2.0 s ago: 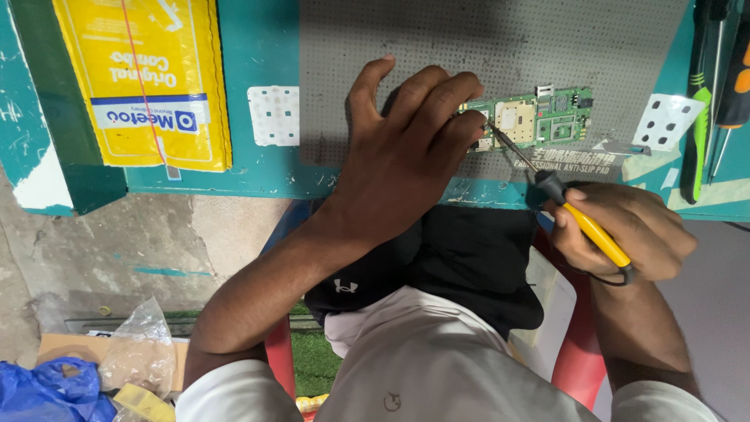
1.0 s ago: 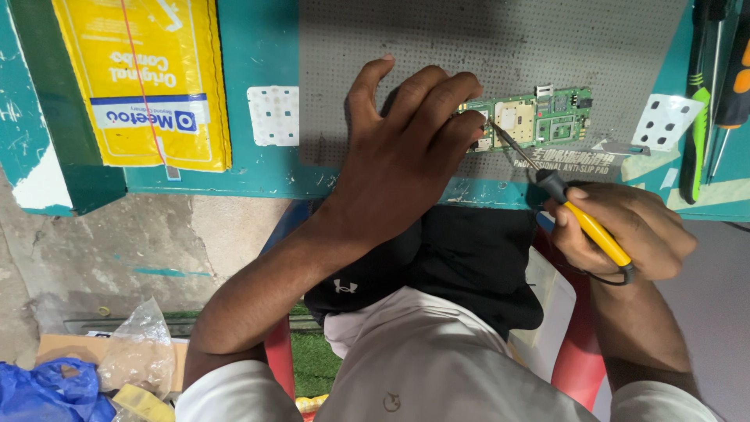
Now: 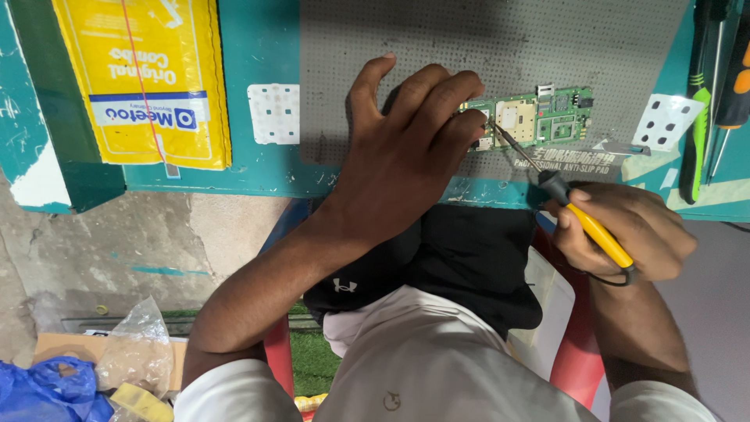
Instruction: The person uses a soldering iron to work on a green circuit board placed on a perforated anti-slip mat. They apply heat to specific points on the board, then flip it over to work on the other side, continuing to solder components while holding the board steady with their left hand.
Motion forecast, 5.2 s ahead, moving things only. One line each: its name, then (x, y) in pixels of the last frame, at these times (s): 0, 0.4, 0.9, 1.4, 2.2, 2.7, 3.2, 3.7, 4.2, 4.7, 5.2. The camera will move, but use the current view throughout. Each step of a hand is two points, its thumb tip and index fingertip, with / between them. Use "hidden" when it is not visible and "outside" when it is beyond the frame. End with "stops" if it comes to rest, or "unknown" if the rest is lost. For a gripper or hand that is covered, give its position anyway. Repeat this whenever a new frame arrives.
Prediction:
yellow-handled soldering iron: (566, 200) (566, 201) (565, 200) (583, 198) (675, 191) (702, 175) (701, 171) (700, 177) outside outside (676, 186)
green phone circuit board with attached screen: (518, 120) (520, 120) (521, 119) (520, 120) (532, 139) (503, 120) (499, 130) (513, 131) (535, 161) (519, 166) (525, 164)
left hand: (464, 136)/(462, 125) (465, 137)/(465, 125) (466, 137)/(467, 125) (464, 137)/(465, 125) (483, 170)/(482, 126) (459, 175)/(482, 152) (422, 166)/(479, 164) (477, 180)/(475, 123) (492, 200)/(508, 151) (481, 206)/(490, 132) (486, 207)/(499, 127)
right hand: (564, 197)/(581, 191) (563, 198)/(582, 192) (563, 199)/(581, 192) (579, 202)/(597, 192) (674, 207)/(687, 190) (710, 194)/(706, 181) (709, 191)/(709, 180) (706, 196)/(704, 180) (695, 236)/(694, 203) (656, 203)/(651, 206) (596, 228)/(627, 211)

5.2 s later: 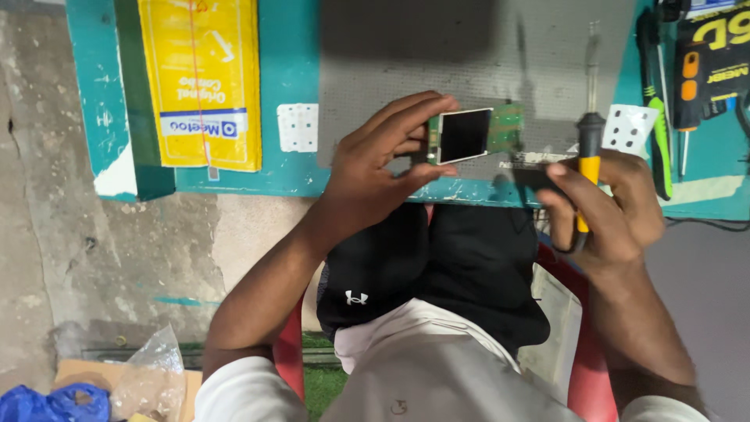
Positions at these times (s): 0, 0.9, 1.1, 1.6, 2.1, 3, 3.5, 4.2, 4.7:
yellow-handled soldering iron: (589, 143) (557, 124) (545, 120) (533, 112) (538, 111) (524, 96) (523, 94) (541, 91) (567, 101)
green phone circuit board with attached screen: (476, 132) (465, 106) (457, 100) (450, 95) (453, 97) (450, 94) (445, 96) (453, 103) (453, 107)
left hand: (453, 174)/(451, 103) (441, 152)/(447, 118) (441, 154)/(443, 118) (439, 146)/(444, 113) (437, 150)/(448, 112) (428, 144)/(435, 111) (428, 145)/(435, 111) (432, 154)/(437, 118) (441, 157)/(431, 119)
right hand: (540, 185)/(560, 168) (466, 160)/(474, 142) (458, 147)/(469, 128) (452, 142)/(463, 122) (455, 142)/(463, 125) (450, 142)/(460, 111) (442, 142)/(459, 109) (473, 128)/(473, 103) (491, 137)/(501, 126)

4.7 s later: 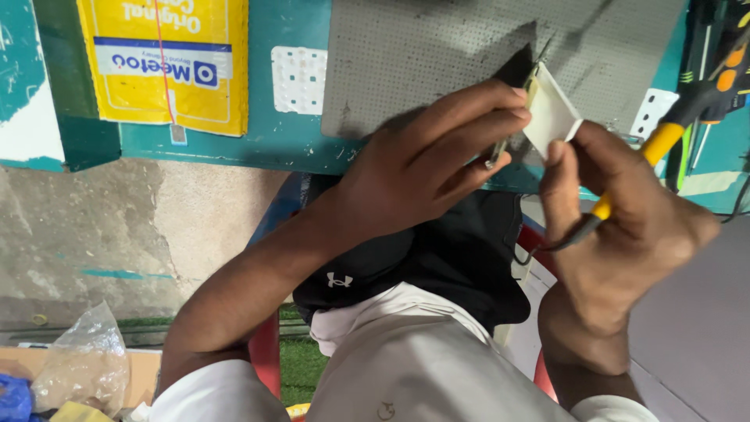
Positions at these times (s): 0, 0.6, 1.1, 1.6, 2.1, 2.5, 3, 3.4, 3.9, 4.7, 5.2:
yellow-handled soldering iron: (680, 117) outside (670, 174) (611, 175) (628, 189) (650, 195) (650, 205) (648, 208) (626, 196) (583, 169) (569, 175)
green phone circuit board with attached screen: (525, 103) (543, 117) (518, 96) (515, 84) (526, 98) (536, 93) (524, 117) (511, 122) (534, 112) (533, 83) (523, 76)
left hand: (495, 161)/(511, 121) (510, 176)/(512, 124) (487, 141)/(494, 95) (490, 138)/(486, 86) (514, 184)/(501, 93) (523, 110)/(566, 90) (510, 85)/(530, 85) (483, 137)/(487, 109) (512, 146)/(525, 75) (486, 132)/(490, 69) (480, 129)/(485, 68)
right hand: (563, 144)/(579, 133) (656, 111)/(683, 96) (703, 314)/(697, 179) (606, 201)/(625, 172) (628, 218)/(643, 182) (660, 227)/(666, 203) (665, 236)/(664, 206) (668, 237)/(663, 207) (638, 219)/(640, 188) (582, 178)/(596, 165) (572, 179)/(589, 175)

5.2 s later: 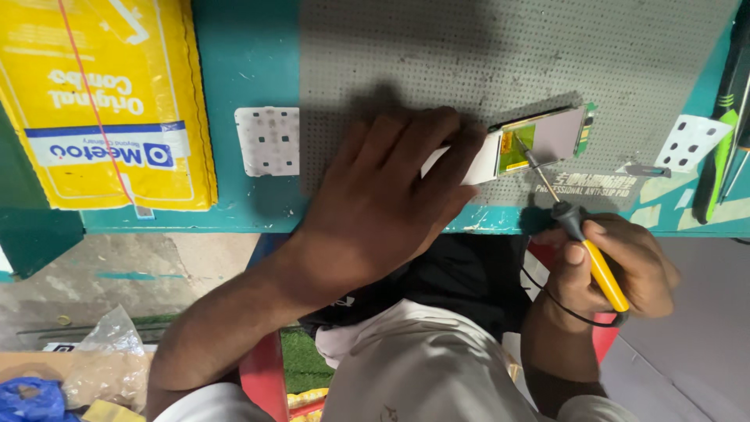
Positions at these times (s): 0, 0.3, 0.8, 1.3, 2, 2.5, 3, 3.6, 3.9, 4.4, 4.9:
right hand: (576, 238)/(598, 228) (565, 243)/(592, 224) (566, 244)/(591, 222) (567, 242)/(594, 221) (564, 242)/(592, 223) (563, 243)/(589, 223) (561, 242)/(590, 222) (564, 244)/(588, 225) (564, 244)/(587, 225) (566, 251)/(588, 233) (559, 246)/(587, 232)

